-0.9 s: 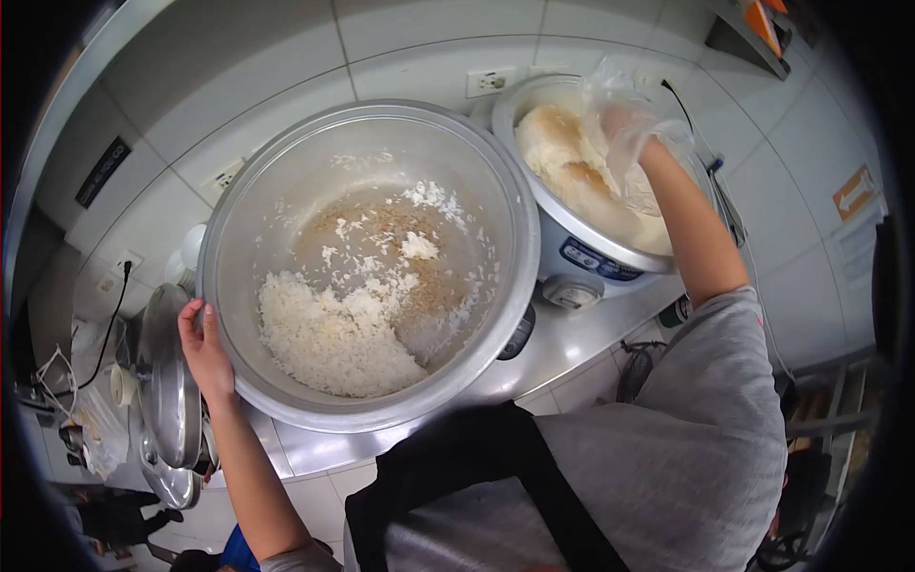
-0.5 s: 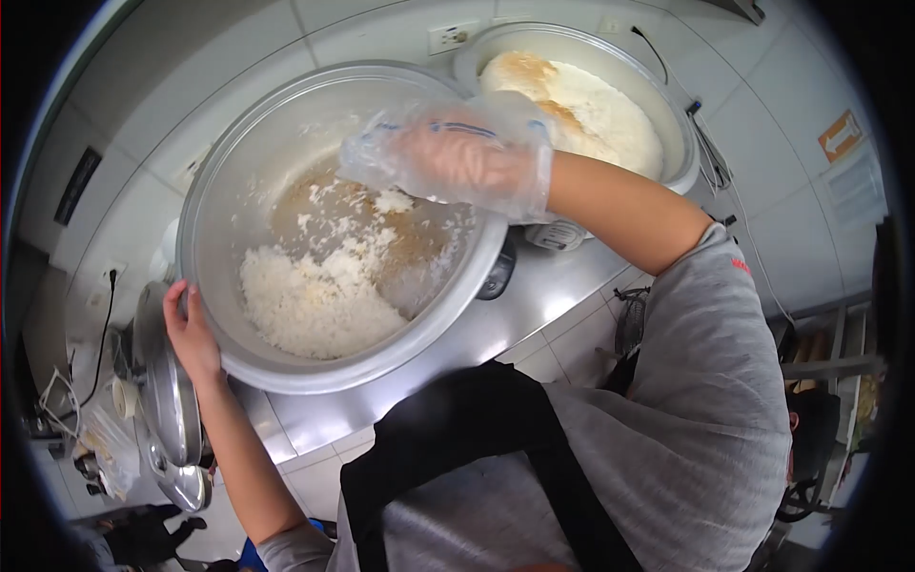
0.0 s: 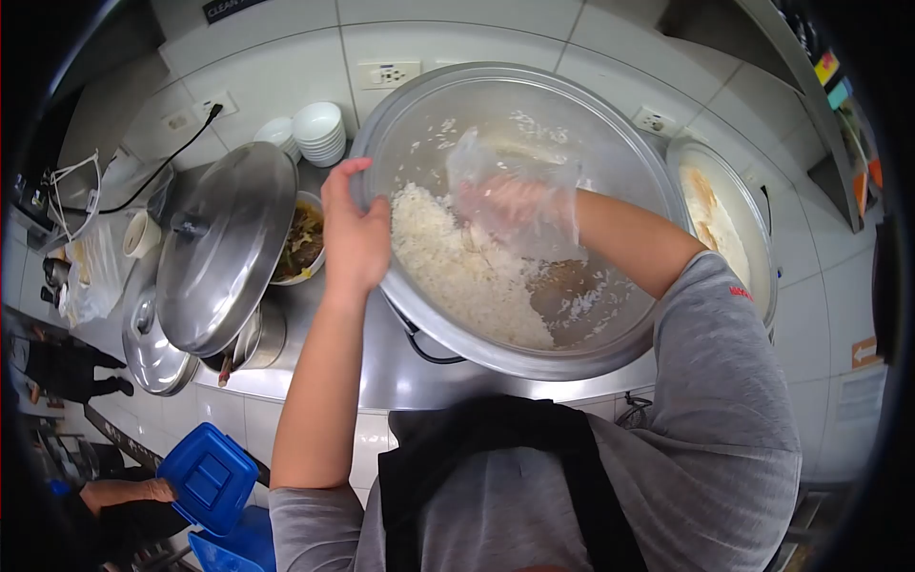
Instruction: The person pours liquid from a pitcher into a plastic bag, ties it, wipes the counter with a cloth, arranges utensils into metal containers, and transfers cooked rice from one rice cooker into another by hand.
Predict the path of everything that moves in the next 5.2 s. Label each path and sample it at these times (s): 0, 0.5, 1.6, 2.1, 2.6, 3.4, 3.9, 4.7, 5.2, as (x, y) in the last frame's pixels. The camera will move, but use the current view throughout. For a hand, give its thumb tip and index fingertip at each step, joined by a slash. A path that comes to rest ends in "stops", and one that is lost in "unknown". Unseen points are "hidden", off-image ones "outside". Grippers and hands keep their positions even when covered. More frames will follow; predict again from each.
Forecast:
large metal rice cooker pot: (522, 222) (518, 222) (512, 225) (521, 225) (517, 225) (517, 227) (517, 225) (507, 227) (505, 231)
large clump of cooked rice: (460, 269) (472, 253) (469, 287) (570, 167) (723, 172) (721, 230) stops
clear plastic bag: (512, 203) (506, 194) (544, 269) (650, 239) (732, 255) (743, 239) (605, 193) (545, 163) (532, 213)
left hand: (378, 200)/(364, 168) (381, 189)/(367, 167) (372, 185)/(364, 170) (369, 183)/(367, 167) (366, 180)/(363, 167) (366, 181)/(363, 167) (374, 195)/(364, 172) stops
right hand: (473, 218)/(474, 234) (481, 239)/(453, 207) (478, 251)/(459, 277) (610, 132)/(548, 138) (754, 173)/(725, 149) (741, 229)/(738, 219) (570, 163)/(566, 158) (503, 175)/(488, 165) (506, 199)/(500, 210)

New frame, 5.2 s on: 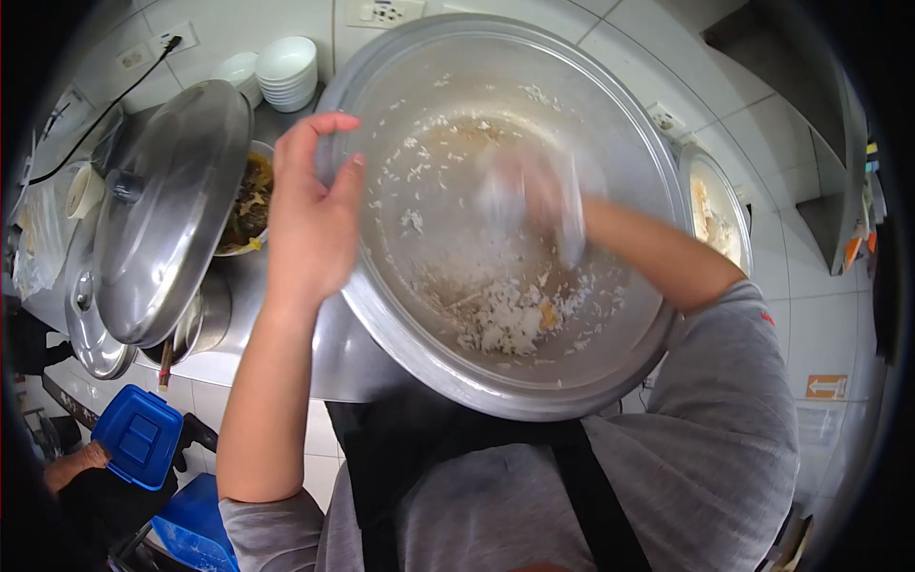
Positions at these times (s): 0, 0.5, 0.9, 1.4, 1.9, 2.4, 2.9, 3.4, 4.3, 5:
large metal rice cooker pot: (500, 217) (500, 224) (497, 224) (498, 210) (492, 202) (486, 192) (520, 205) stops
clear plastic bag: (529, 197) (570, 298) (516, 323) (480, 285) (741, 245) (737, 250) (572, 218) (534, 175) (499, 201) (499, 201)
left hand: (353, 160)/(351, 127) (352, 158)/(355, 129) (352, 156)/(356, 129) (347, 154)/(355, 127) (353, 152)/(357, 130) (345, 145)/(342, 119) (601, 229)/(655, 224) (490, 185)/(538, 162) (431, 210)/(463, 142) (447, 215)/(457, 154)
right hand: (503, 177)/(491, 188) (528, 281)/(525, 271) (469, 347)/(455, 319) (460, 335)/(425, 308) (738, 230)/(740, 207) (759, 230)/(754, 218) (623, 277)/(612, 267) (699, 372)/(709, 346) (590, 313)/(595, 296) (737, 395)/(747, 390)

